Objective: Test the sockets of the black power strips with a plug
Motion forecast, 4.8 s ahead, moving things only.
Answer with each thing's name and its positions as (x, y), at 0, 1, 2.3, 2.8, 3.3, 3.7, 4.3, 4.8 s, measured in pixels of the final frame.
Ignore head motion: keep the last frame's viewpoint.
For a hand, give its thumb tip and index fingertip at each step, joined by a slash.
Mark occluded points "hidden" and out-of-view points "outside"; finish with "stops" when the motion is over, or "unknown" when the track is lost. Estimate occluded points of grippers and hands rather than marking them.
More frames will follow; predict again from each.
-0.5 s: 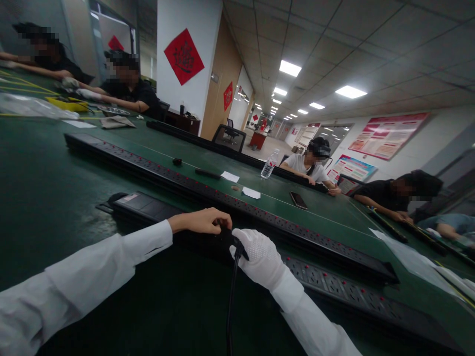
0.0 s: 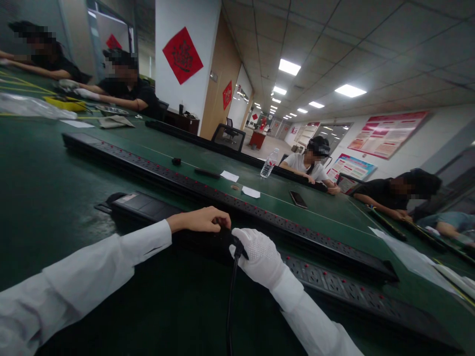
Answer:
black plug with cord: (235, 243) (236, 244) (257, 251) (249, 237) (234, 241) stops
long black power strip: (288, 269) (288, 270) (304, 276) (296, 273) (287, 267) stops
left hand: (218, 228)/(231, 228) (219, 227)/(231, 229) (228, 230)/(237, 230) (228, 227)/(238, 228) (228, 216)/(236, 216) (229, 224)/(235, 221) stops
right hand: (237, 248)/(234, 232) (237, 248)/(234, 232) (248, 243)/(254, 242) (244, 228)/(246, 229) (230, 232)/(237, 233) (228, 238)/(237, 235) stops

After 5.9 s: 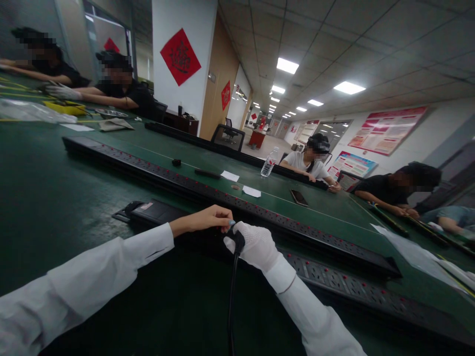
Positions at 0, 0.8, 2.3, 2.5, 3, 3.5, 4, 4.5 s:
black plug with cord: (238, 239) (239, 239) (246, 236) (246, 237) (218, 228) (218, 233) (267, 233) (220, 228)
left hand: (234, 225)/(231, 227) (232, 228)/(228, 230) (223, 216)/(225, 218) (222, 216)/(226, 219) (218, 210)/(226, 207) (221, 214)/(229, 211) (227, 215)/(233, 215) (207, 224)/(216, 225)
right hand: (229, 237)/(238, 234) (230, 236)/(239, 235) (236, 230)/(239, 235) (243, 224)/(243, 228) (212, 219)/(217, 220) (212, 227)/(220, 226) (255, 221)/(262, 222) (216, 224)/(224, 222)

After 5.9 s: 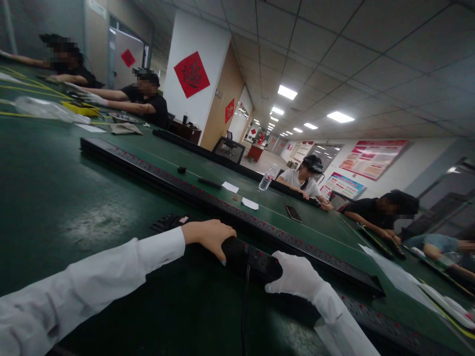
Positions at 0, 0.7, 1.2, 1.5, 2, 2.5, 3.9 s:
left hand: (224, 264)/(236, 239) (237, 235)/(239, 238) stops
right hand: (269, 289)/(271, 258) (239, 249)/(246, 247) stops

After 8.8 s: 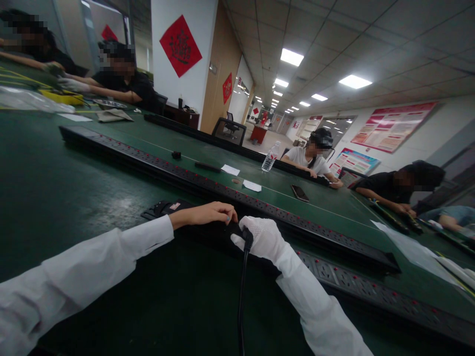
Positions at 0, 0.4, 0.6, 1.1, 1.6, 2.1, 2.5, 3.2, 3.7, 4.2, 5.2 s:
black plug with cord: (247, 236) (247, 236) (247, 236) (267, 228) (237, 219) (227, 229) stops
left hand: (230, 220)/(230, 223) (231, 221)/(230, 224) (232, 221)/(231, 224) (231, 222)/(232, 225) (227, 213)/(231, 214) (227, 209)/(229, 213) (229, 211)/(230, 214) (232, 212)/(231, 215) (230, 212)/(231, 215) (230, 210)/(230, 213) (221, 208)/(220, 211)
right hand: (236, 236)/(244, 232) (237, 236)/(245, 231) (236, 236)/(245, 232) (254, 217)/(256, 228) (230, 211)/(235, 216) (218, 226)/(227, 220) (220, 225)/(229, 221) stops

